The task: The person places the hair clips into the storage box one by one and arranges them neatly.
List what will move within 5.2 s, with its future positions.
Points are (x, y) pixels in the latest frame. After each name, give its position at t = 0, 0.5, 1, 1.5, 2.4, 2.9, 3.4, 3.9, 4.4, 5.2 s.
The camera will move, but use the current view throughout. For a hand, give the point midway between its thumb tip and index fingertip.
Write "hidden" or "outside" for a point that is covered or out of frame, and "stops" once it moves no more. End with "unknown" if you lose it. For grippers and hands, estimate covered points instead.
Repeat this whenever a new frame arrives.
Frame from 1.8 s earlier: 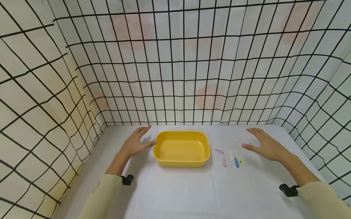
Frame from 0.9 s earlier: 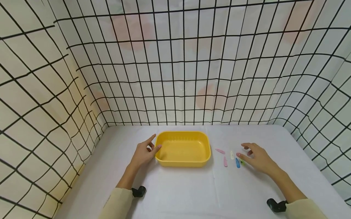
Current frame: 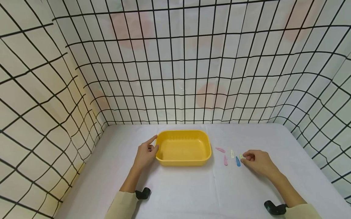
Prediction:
green hair clip: (242, 158) (242, 158) (242, 157) (241, 155) (223, 143) (208, 140) (189, 142) (177, 145) (171, 149) (167, 152)
right hand: (244, 159) (245, 159) (245, 159) (243, 154) (227, 142) (212, 139) (193, 142) (181, 144) (175, 149) (171, 152)

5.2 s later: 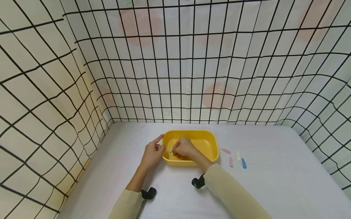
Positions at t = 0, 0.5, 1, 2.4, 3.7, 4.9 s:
right hand: (175, 151) (176, 151) (187, 147) (239, 146) (247, 161) (246, 164)

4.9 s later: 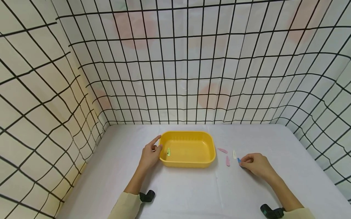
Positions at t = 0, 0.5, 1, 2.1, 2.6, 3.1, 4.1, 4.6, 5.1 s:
blue hair clip: (240, 162) (240, 161) (236, 158) (217, 145) (205, 143) (197, 143) (179, 146) (175, 149) (175, 151)
right hand: (243, 163) (243, 161) (238, 155) (219, 143) (209, 142) (200, 143) (182, 145) (178, 149) (178, 151)

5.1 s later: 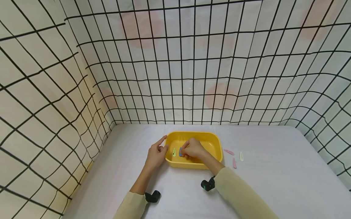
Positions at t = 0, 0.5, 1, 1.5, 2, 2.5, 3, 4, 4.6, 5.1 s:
right hand: (184, 152) (183, 152) (184, 150) (193, 147) (207, 140) (224, 141) (235, 146) (244, 155) stops

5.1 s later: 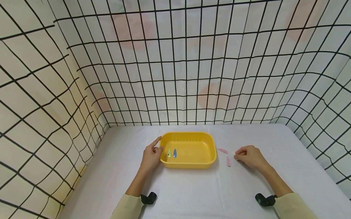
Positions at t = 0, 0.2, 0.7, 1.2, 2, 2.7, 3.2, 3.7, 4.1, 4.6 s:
white hair clip: (235, 154) (235, 154) (230, 149) (225, 144) (207, 142) (193, 145) (184, 147) (182, 150) (180, 152) (180, 153)
right hand: (237, 156) (237, 154) (232, 148) (227, 142) (210, 141) (196, 144) (187, 146) (184, 149) (183, 151) (183, 152)

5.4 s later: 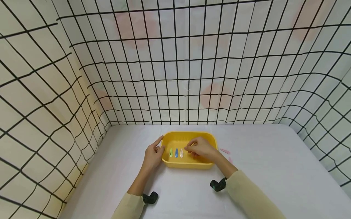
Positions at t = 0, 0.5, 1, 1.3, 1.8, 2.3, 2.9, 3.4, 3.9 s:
right hand: (189, 148) (202, 140) (217, 138) (223, 141) (228, 145) (228, 149) (228, 150) (231, 151) (231, 149)

